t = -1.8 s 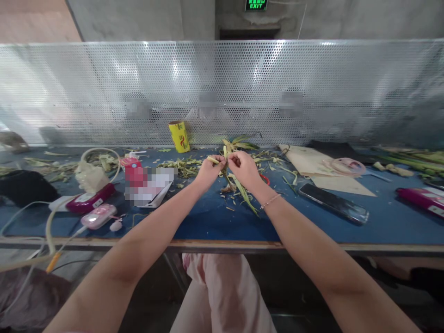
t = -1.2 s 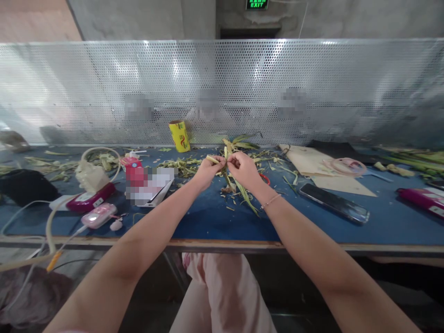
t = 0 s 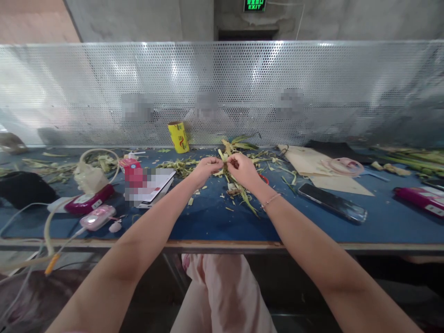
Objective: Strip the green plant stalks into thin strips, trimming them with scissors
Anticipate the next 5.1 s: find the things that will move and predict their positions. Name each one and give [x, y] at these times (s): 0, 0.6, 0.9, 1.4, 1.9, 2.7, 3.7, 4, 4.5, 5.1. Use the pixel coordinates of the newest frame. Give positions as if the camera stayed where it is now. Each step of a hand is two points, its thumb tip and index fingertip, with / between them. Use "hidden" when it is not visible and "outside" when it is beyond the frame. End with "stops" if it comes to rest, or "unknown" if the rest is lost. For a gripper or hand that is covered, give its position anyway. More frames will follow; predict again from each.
small pale green plant stalk piece: [223, 162] [223, 162] [221, 163] [220, 162] [220, 162] [219, 167] [218, 162] [220, 162] [215, 158] [202, 154]
scissors with yellow and red handles: [261, 179] [261, 179] [261, 179] [261, 179] [261, 179] [261, 179] [261, 179] [261, 179] [249, 179] [245, 165]
left hand: [225, 165]/[221, 167] [219, 161]/[217, 164] [213, 160]/[211, 161] [211, 160]/[210, 161] [212, 158]/[210, 161] [216, 158]/[213, 162] [220, 163]/[218, 154] [222, 162]/[221, 165] [217, 157]/[213, 161] [207, 157]/[205, 158]

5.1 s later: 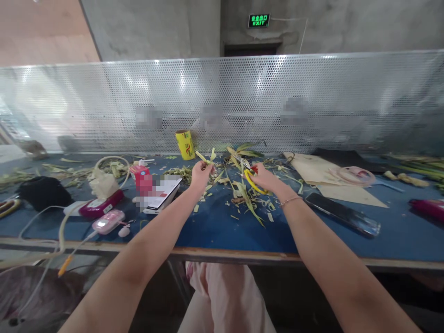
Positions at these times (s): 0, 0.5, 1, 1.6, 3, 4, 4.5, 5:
scissors with yellow and red handles: [250, 173] [239, 175] [239, 179] [239, 180] [243, 174] hidden hidden [231, 180]
left hand: [213, 164]/[211, 165] [213, 163]/[211, 163] [215, 162]/[213, 163] [222, 166]/[217, 167] [215, 163]/[210, 164] [214, 161]/[208, 162] [221, 164]/[215, 165] [221, 167]/[214, 170]
right hand: [244, 177]/[251, 170] [235, 181]/[239, 170] [232, 182]/[235, 177] [230, 182]/[232, 180] [234, 175]/[238, 171] unknown

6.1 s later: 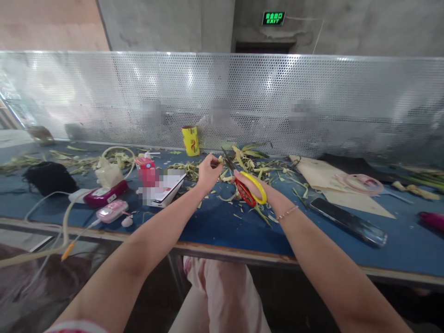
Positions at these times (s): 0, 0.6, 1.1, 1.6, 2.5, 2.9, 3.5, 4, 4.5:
small pale green plant stalk piece: [219, 161] [218, 160] [215, 159] [217, 159] [221, 160] [225, 163] [243, 175] stops
scissors with yellow and red handles: [241, 177] [242, 177] [247, 176] [251, 171] [260, 165] [256, 173] [259, 164] stops
left hand: [223, 164]/[218, 166] [221, 163]/[217, 165] [222, 162]/[216, 163] [224, 162]/[218, 163] [224, 167]/[221, 163] [227, 171]/[224, 164] [237, 182]/[239, 177] [237, 183]/[240, 178] [240, 185]/[240, 178]
right hand: [232, 170]/[235, 184] [233, 170]/[236, 187] [235, 171]/[248, 181] [242, 171]/[251, 167] [251, 162]/[248, 163] [248, 175]/[253, 170] [247, 163]/[250, 160] [245, 168]/[249, 163] [246, 167]/[251, 162]

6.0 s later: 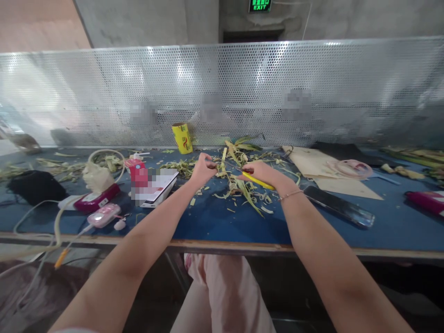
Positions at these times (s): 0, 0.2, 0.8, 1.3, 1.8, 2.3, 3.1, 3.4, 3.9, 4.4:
scissors with yellow and red handles: [249, 176] [249, 176] [247, 176] [248, 173] [248, 168] [243, 166] [243, 162] stops
left hand: [217, 171]/[211, 161] [218, 172]/[211, 161] [218, 173]/[215, 163] [219, 171]/[212, 161] [217, 169]/[216, 166] [218, 161]/[218, 163] [225, 162]/[222, 162] [224, 164]/[223, 164] [226, 162]/[224, 166] [227, 167]/[225, 170]
right hand: [237, 179]/[247, 179] [237, 178]/[248, 180] [237, 180]/[246, 179] [235, 174]/[247, 177] [240, 168]/[247, 170] [231, 167]/[237, 166] unknown

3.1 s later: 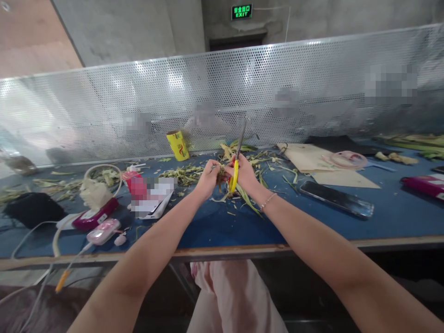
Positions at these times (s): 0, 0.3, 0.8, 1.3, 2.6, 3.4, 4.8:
left hand: [221, 166]/[219, 167] [221, 168]/[219, 168] [222, 166]/[221, 170] [224, 171]/[223, 174] [225, 176]/[223, 179] [222, 170]/[222, 173] [224, 174]/[226, 165]

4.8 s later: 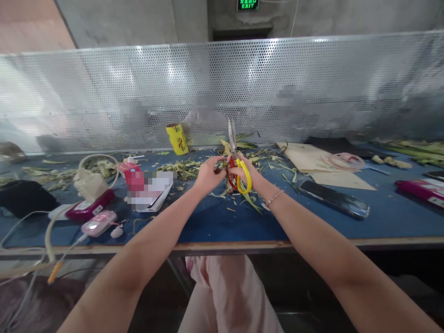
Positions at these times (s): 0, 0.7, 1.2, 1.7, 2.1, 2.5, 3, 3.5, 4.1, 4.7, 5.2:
scissors with yellow and red handles: [237, 163] [239, 162] [244, 158] [245, 156] [243, 155] [242, 156] [242, 157] [242, 160] [238, 163] stops
left hand: [225, 170]/[227, 160] [223, 165]/[224, 159] [223, 165]/[221, 157] [226, 166]/[221, 163] [225, 165]/[220, 166] [226, 165]/[220, 167] [226, 167]/[218, 167] [225, 163]/[218, 166] [224, 161]/[217, 163] [222, 162]/[219, 164] [225, 168]/[224, 162]
right hand: [228, 171]/[229, 163] [228, 169]/[229, 162] [231, 157]/[237, 156] [227, 159]/[237, 153] [227, 161]/[236, 153] [226, 162]/[235, 156] [227, 161]/[234, 155] [229, 157]/[236, 155] [225, 171]/[232, 162] [223, 171]/[231, 161] [225, 168]/[233, 157]

